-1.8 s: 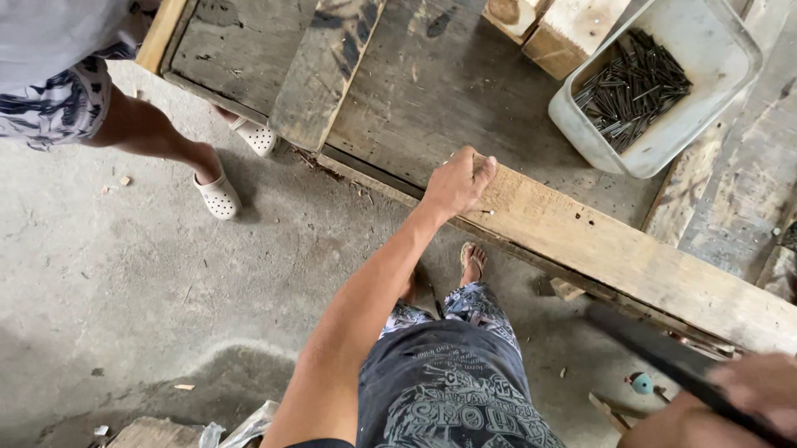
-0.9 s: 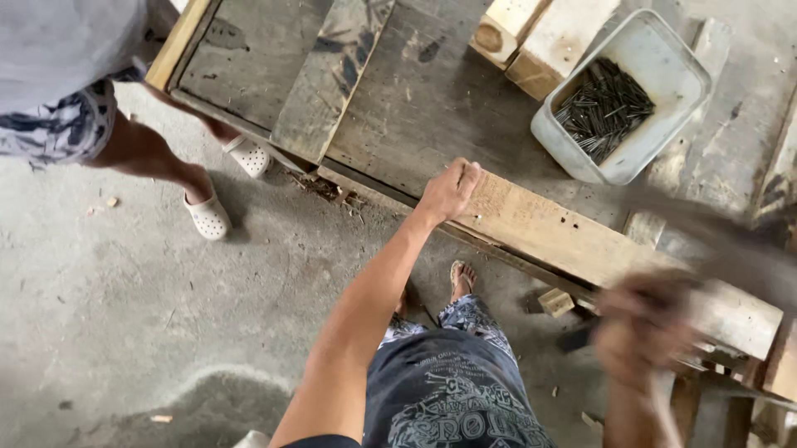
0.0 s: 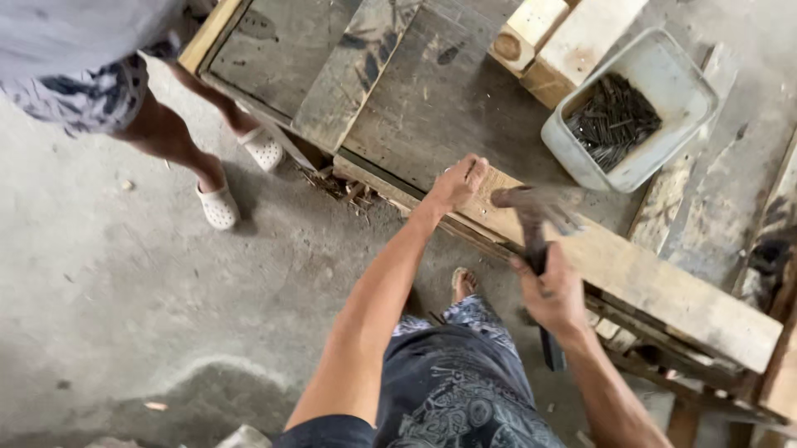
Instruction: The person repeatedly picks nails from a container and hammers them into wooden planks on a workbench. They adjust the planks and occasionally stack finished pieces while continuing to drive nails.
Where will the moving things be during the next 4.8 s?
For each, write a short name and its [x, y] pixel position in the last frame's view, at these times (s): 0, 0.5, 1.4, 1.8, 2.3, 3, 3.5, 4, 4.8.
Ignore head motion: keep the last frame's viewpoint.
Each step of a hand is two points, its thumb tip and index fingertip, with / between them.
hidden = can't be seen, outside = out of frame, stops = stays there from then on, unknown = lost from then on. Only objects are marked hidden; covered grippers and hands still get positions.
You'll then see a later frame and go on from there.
claw hammer with black handle: [536, 249] [537, 259] [598, 261] [609, 267] [634, 214] [750, 127] [730, 196] [724, 194] [554, 198]
light wooden plank with two dark holes: [616, 265] [616, 266] [595, 247] [595, 247] [595, 247] [595, 247] [595, 249] [595, 245] [579, 238]
small bunch of nails: hidden hidden hidden [462, 177] [468, 185] [445, 163] [458, 167] stops
left hand: [490, 156]/[484, 160] [475, 162]/[469, 167] [586, 122]/[583, 121] [484, 171]/[478, 166] [478, 182]/[474, 175] [460, 159]/[454, 142] [473, 162]/[474, 157] [476, 162]/[478, 153] [474, 159]/[481, 150]
right hand: [520, 265]/[542, 266] [527, 276]/[541, 272] [589, 285]/[590, 282] [598, 287]/[602, 286] [630, 237]/[631, 240] [671, 167]/[672, 160] [705, 154]/[692, 165] [716, 156]/[712, 165] [553, 211]/[564, 202]

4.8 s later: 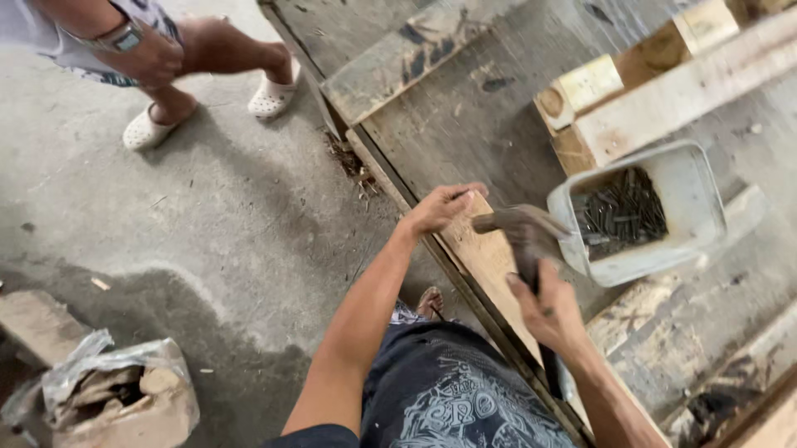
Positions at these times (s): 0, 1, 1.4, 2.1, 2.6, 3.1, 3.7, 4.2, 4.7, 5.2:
claw hammer with black handle: [527, 264] [522, 268] [565, 360] [569, 353] [565, 353] [553, 382] outside outside outside outside
light wooden plank with two dark holes: [536, 311] [563, 329] [561, 346] [561, 346] [561, 346] [561, 346] [561, 346] [561, 346] [547, 343] [550, 335]
small bunch of nails: [460, 195] [459, 190] [458, 190] [458, 227] [459, 255] [421, 224] [554, 300] [513, 108] [519, 262] hidden
left hand: [474, 196]/[485, 190] [476, 189]/[485, 178] [485, 192]/[491, 171] [582, 209]/[582, 203] [474, 265]/[477, 239] [433, 230]/[432, 205] [563, 306]/[557, 297] [523, 130]/[527, 107] [521, 284]/[516, 268] [519, 270]/[506, 254]
right hand: [519, 275]/[534, 272] [508, 284]/[529, 286] [541, 370]/[559, 372] [539, 361]/[545, 356] [540, 363]/[543, 357] [523, 392]/[540, 384] outside outside outside outside

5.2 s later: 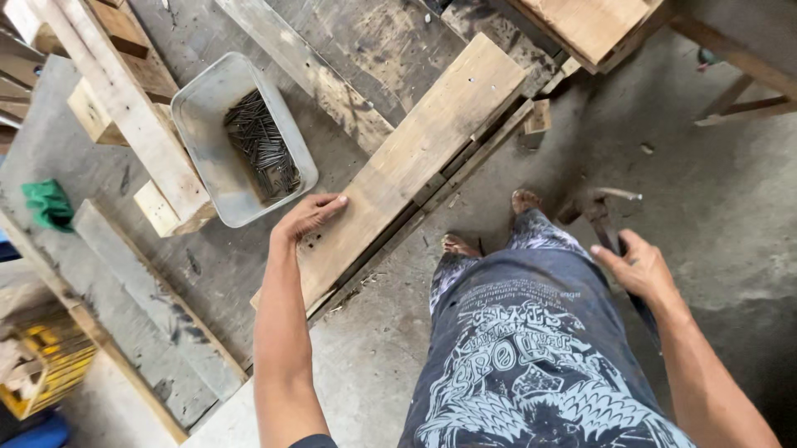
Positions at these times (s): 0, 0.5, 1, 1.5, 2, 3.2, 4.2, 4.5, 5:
claw hammer with black handle: [608, 239] [628, 231] [617, 243] [607, 230] [605, 238] outside stops
light wooden plank with two dark holes: [392, 171] [393, 176] [402, 185] [404, 183] [403, 188] [396, 182] [329, 155] [346, 156] [355, 170]
left hand: [346, 200]/[344, 202] [366, 187]/[354, 193] [380, 193]/[365, 205] [390, 193]/[369, 196] [392, 190]/[365, 206] [406, 244]/[383, 241] [439, 225]/[391, 225] [395, 220]/[348, 194] [413, 216]/[363, 209]
right hand: [596, 251]/[614, 251] [614, 246]/[634, 248] [605, 256]/[625, 258] [596, 244]/[617, 243] [595, 252]/[616, 248] [438, 169]/[389, 111] [426, 161]/[351, 101] [434, 160]/[363, 108] [435, 172]/[367, 127]

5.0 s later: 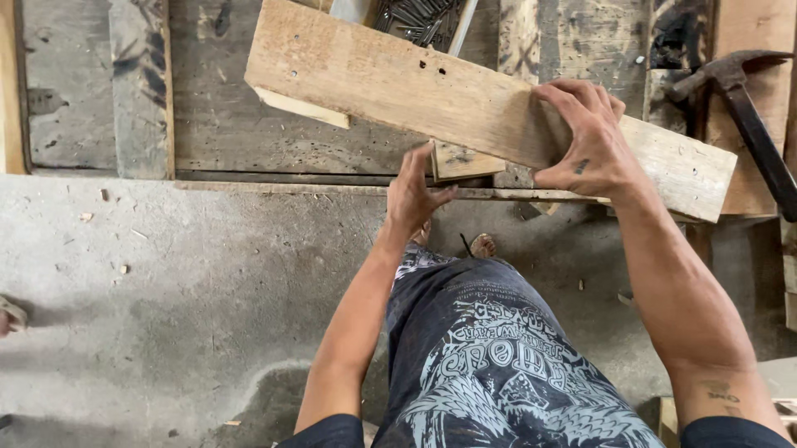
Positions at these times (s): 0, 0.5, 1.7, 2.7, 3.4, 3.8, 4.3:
light wooden plank with two dark holes: [492, 112] [487, 118] [466, 164] [490, 156] [480, 157] [483, 164] [485, 165]
left hand: [457, 188]/[428, 143] [450, 190]/[438, 150] [406, 183]/[371, 133] [393, 199]/[384, 118] [442, 206]/[443, 117] [441, 205]/[444, 123] [464, 161]/[447, 134]
right hand: [543, 178]/[539, 92] [537, 189]/[532, 105] [499, 212]/[480, 145] [501, 202]/[490, 130] [524, 197]/[522, 123] [522, 203]/[523, 130] [521, 205]/[521, 131]

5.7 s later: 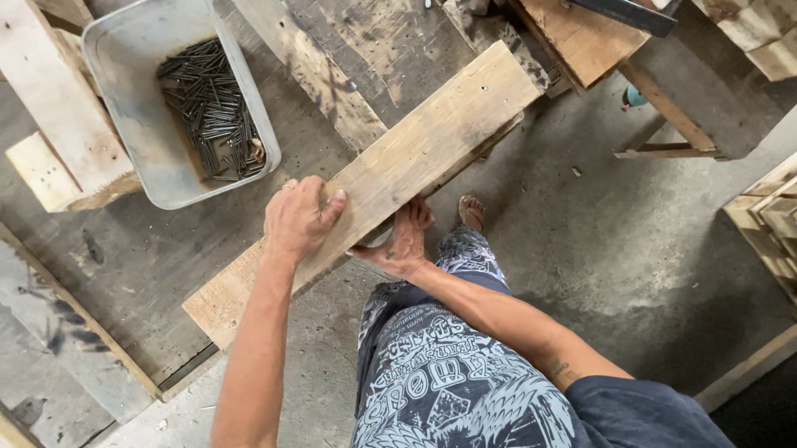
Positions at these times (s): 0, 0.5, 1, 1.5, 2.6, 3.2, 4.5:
claw hammer with black handle: [616, 10] [616, 10] [616, 10] [616, 10] [616, 10] outside [436, 213]
small bunch of nails: hidden hidden hidden [320, 203] [343, 206] [348, 204] [368, 201]
left hand: [344, 194]/[320, 200] [351, 190]/[327, 196] [356, 186]/[334, 185] [329, 200]/[323, 181] [359, 198]/[351, 196] [361, 195]/[355, 191] [378, 199]/[373, 189]
right hand: [349, 249]/[397, 190] [428, 217]/[453, 180] [406, 207]/[395, 192] [410, 203]/[399, 192] [483, 64]/[480, 41] [549, 2]/outside [459, 209]/[478, 191]

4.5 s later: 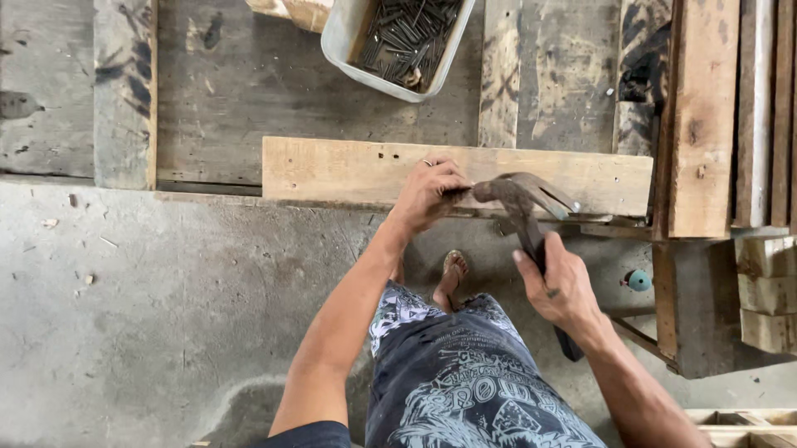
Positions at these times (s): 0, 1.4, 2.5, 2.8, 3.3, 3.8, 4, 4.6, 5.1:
claw hammer with black handle: [532, 239] [719, 313] [752, 289] [580, 235] [580, 228] [571, 217] [691, 292] [543, 242] [528, 261]
small bunch of nails: [457, 192] hidden hidden hidden hidden hidden hidden [417, 93] hidden
left hand: [465, 196]/[469, 186] [440, 155]/[431, 151] [448, 158]/[439, 153] [450, 152]/[442, 145] [448, 153]/[439, 145] [443, 159]/[434, 150] [442, 158]/[434, 149] [422, 88]/[423, 69] [395, 38]/[397, 43]
right hand: [520, 253]/[543, 252] [701, 311]/[699, 291] [674, 308]/[692, 299] [555, 261]/[574, 261] [556, 251]/[568, 248] [547, 244]/[565, 235] [601, 257]/[604, 248] [519, 258]/[531, 263] [502, 270]/[512, 275]

